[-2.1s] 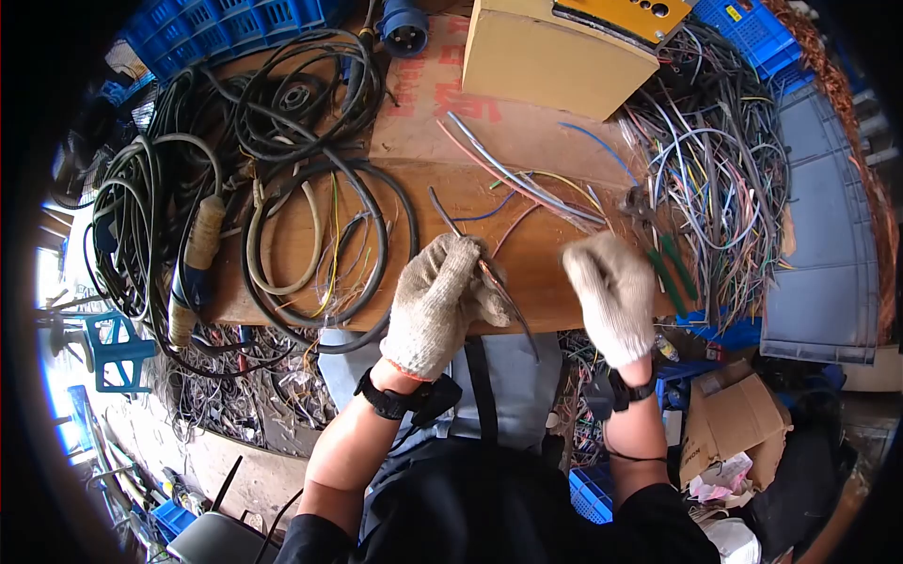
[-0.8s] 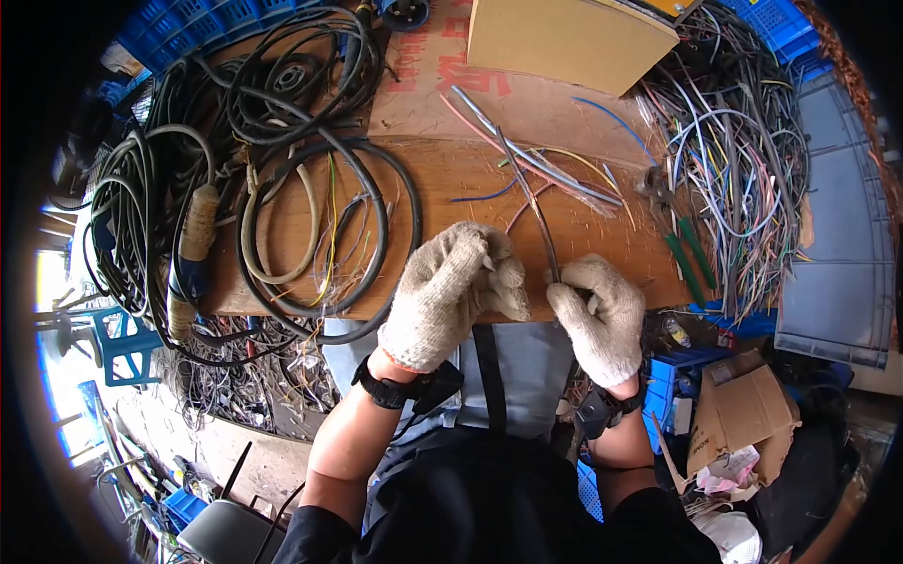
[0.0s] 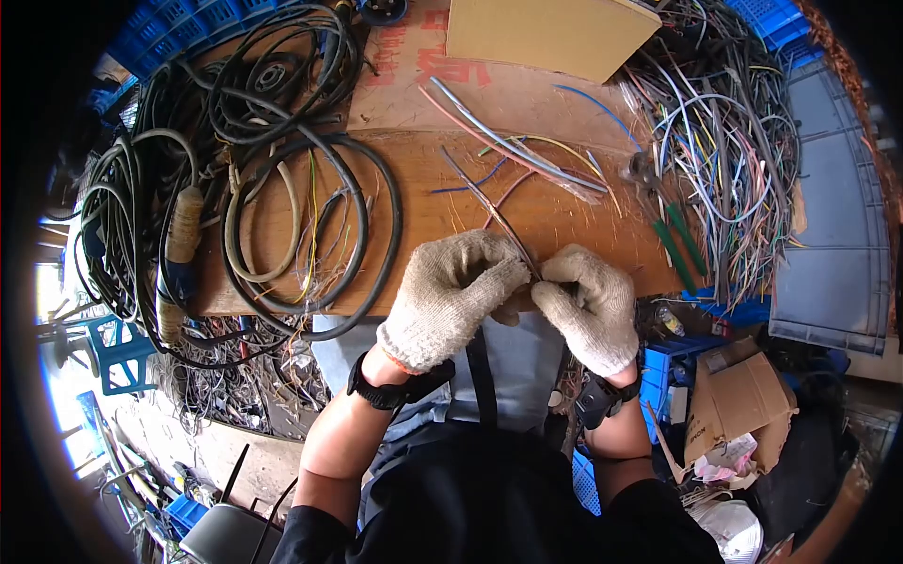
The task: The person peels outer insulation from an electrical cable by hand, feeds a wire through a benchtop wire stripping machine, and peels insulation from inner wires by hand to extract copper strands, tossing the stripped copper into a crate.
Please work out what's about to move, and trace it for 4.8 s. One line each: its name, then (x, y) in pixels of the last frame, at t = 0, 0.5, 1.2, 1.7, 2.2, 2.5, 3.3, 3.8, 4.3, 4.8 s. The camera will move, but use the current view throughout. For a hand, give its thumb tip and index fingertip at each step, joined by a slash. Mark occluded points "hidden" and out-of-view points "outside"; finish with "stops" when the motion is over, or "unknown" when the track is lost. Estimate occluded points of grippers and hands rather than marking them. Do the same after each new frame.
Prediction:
short dark gray slit cable: (502, 221) (503, 224) (508, 243) (499, 235) (497, 219) (498, 217) (494, 223) (490, 223) (495, 216) (497, 226)
left hand: (521, 264)/(523, 278) (523, 269)/(524, 277) (515, 270)/(516, 274) (505, 256)/(510, 272) (526, 281)/(526, 283) (529, 277)/(528, 281) (526, 282)/(525, 288) (520, 282)/(521, 290) (527, 286)/(525, 293) (532, 294)/(526, 289)
right hand: (535, 293)/(542, 281) (533, 297)/(543, 281) (557, 285)/(547, 279) (546, 306)/(545, 301) (541, 293)/(546, 280) (543, 295)/(551, 281) (548, 292)/(544, 286) (549, 289)/(543, 284) (543, 278)/(548, 264) (537, 277)/(542, 267)

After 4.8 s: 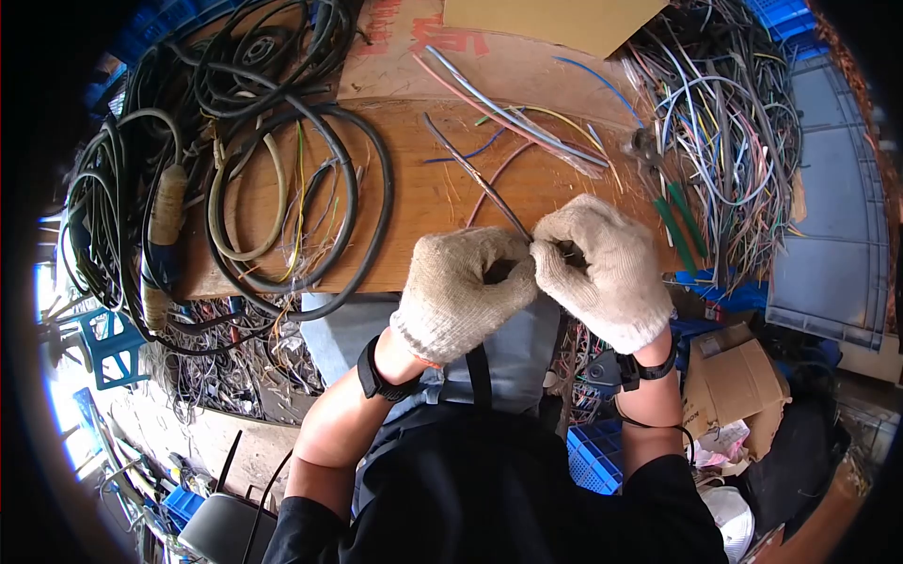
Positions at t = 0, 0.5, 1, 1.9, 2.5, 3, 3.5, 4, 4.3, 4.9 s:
short dark gray slit cable: (495, 196) (500, 195) (503, 194) (501, 195) (503, 194) (519, 188) (497, 196) (501, 201) (501, 203) (506, 211)
left hand: (532, 269)/(526, 263) (531, 264)/(527, 270) (533, 268)/(528, 269) (533, 264)/(525, 269) (533, 270)/(527, 273) (523, 241)/(528, 243) (518, 242)/(518, 242) (516, 244)/(516, 251) (514, 243)/(512, 253) (508, 241)/(508, 256)
right hand: (538, 251)/(544, 240) (544, 241)/(543, 237) (544, 247)/(549, 237) (545, 246)/(547, 240) (544, 246)/(548, 238) (550, 237)/(554, 228) (550, 249)/(552, 238) (546, 251)/(544, 249) (545, 248)/(539, 249) (542, 241)/(535, 258)

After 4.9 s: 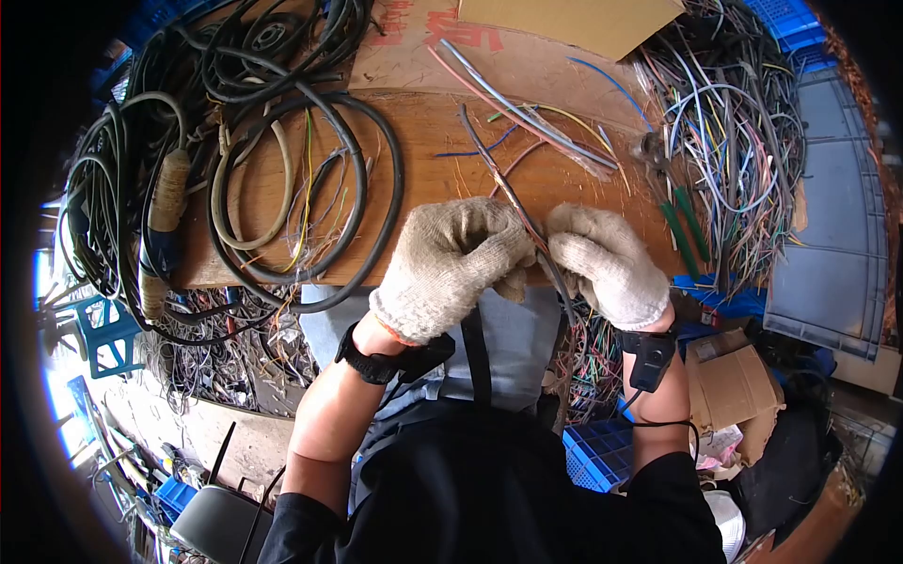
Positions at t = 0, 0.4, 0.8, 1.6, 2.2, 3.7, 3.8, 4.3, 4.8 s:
short dark gray slit cable: (519, 209) (513, 177) (516, 182) (522, 191) (527, 199) (539, 194) (539, 194) (545, 202) (548, 186)
left hand: (522, 238)/(520, 254) (527, 232)/(529, 245) (534, 248)/(532, 244) (530, 242)/(525, 249) (531, 242)/(527, 253) (539, 249)/(532, 251) (539, 245)/(530, 255) (534, 240)/(534, 256) (535, 236)/(538, 239)
right hand: (554, 239)/(547, 257) (549, 244)/(547, 247) (550, 241)/(559, 232) (556, 234)/(555, 226) (555, 235)/(551, 230) (549, 243)/(555, 236) (548, 239)/(554, 231) (547, 229)/(545, 228) (553, 238)/(563, 232)

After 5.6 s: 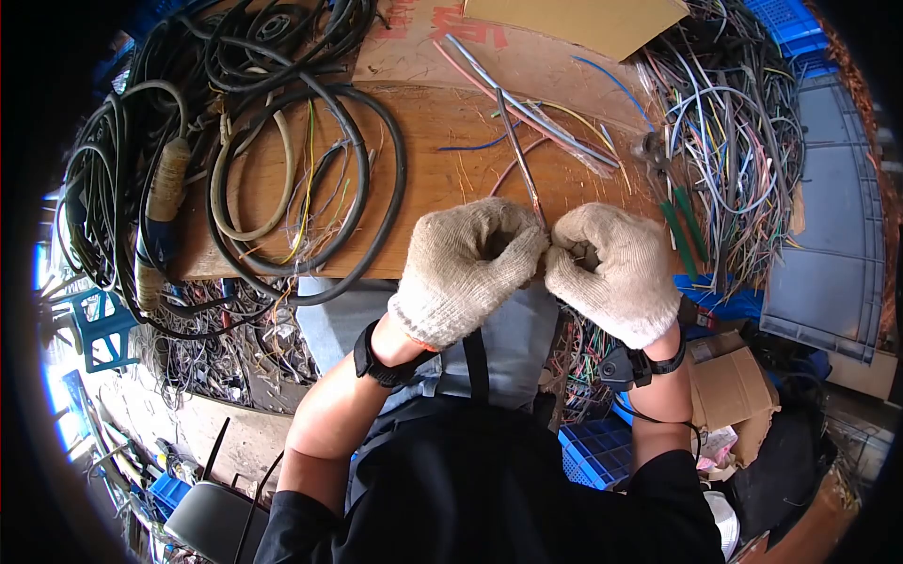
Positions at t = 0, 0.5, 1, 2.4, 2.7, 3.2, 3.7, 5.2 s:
short dark gray slit cable: (533, 195) (529, 193) (537, 192) (538, 197) (537, 195) (514, 190) (493, 186) (489, 192)
left hand: (532, 235)/(529, 239) (535, 231)/(531, 248) (540, 227)/(534, 245) (531, 232)/(527, 236) (534, 226)/(530, 231) (496, 178)/(507, 202) (478, 197)/(513, 192) (543, 236)/(541, 230)
right hand: (549, 256)/(563, 240) (552, 256)/(555, 252) (545, 255)/(550, 249) (550, 221)/(547, 216) (550, 222)/(547, 218) (552, 272)/(558, 250) (574, 236)/(568, 224) (571, 242)/(569, 227)

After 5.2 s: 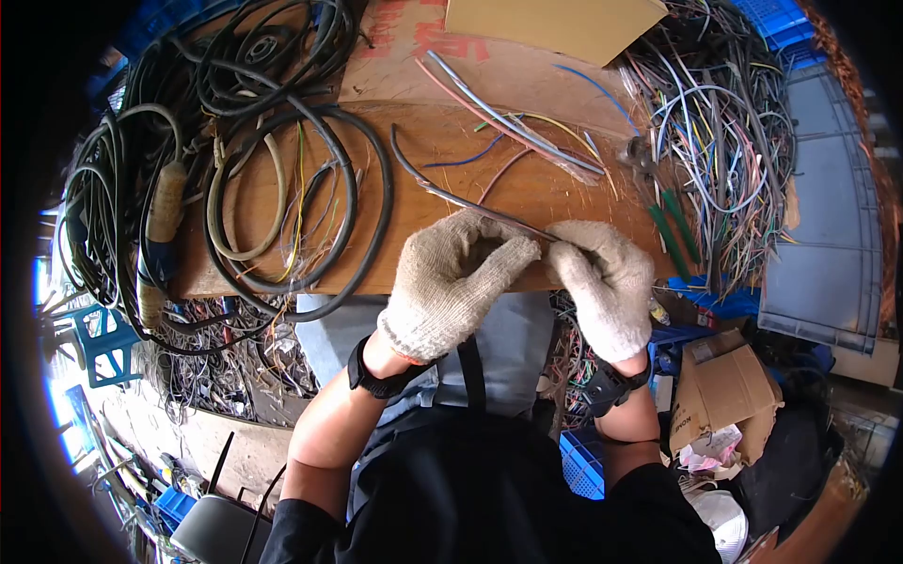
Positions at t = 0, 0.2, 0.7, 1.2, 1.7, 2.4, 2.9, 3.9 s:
short dark gray slit cable: (471, 207) (467, 203) (467, 200) (464, 203) (465, 195) (463, 198) (462, 197) (487, 176)
left hand: (524, 248)/(523, 242) (520, 237)/(515, 242) (510, 227)/(507, 240) (522, 229)/(510, 248) (522, 248)/(519, 248) (527, 252)/(525, 251) (529, 253)/(523, 253) (527, 251)/(522, 260)
right hand: (554, 252)/(552, 237) (538, 258)/(540, 236) (560, 259)/(547, 247) (558, 265)/(554, 253) (548, 268)/(551, 256) (551, 262)/(560, 248) (553, 265)/(559, 248) (541, 270)/(548, 258)

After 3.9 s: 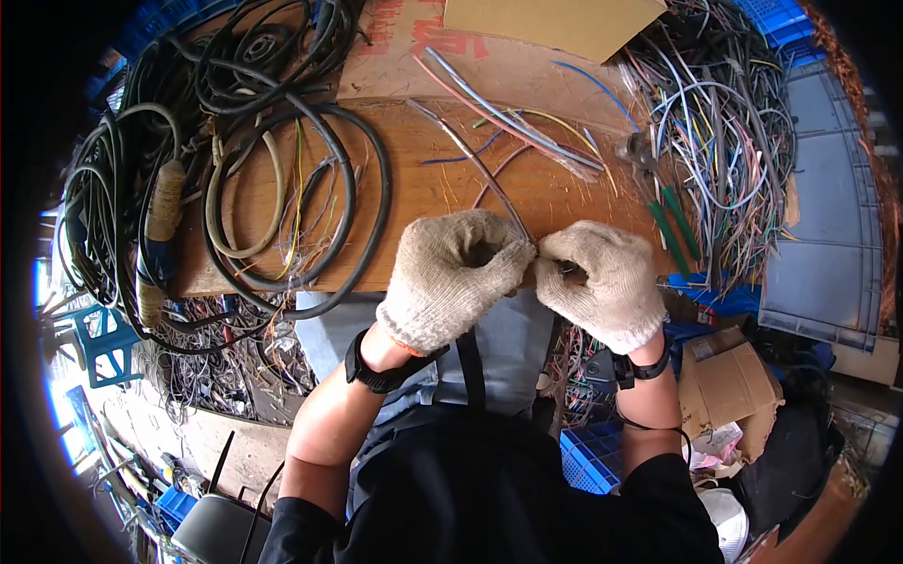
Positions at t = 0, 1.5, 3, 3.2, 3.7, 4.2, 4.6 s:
short dark gray slit cable: (485, 172) (465, 188) (471, 209) (465, 204) (457, 202) (465, 189) (462, 187)
left hand: (526, 247)/(521, 257) (508, 238)/(509, 244) (510, 237)/(500, 254) (508, 233)/(504, 245) (511, 223)/(502, 244) (523, 248)/(519, 250) (502, 217)/(507, 235)
right hand: (540, 266)/(548, 254) (547, 253)/(558, 241) (575, 239)/(555, 238) (566, 247)/(549, 246) (568, 242)/(551, 244) (537, 264)/(542, 246) (535, 264)/(536, 254)

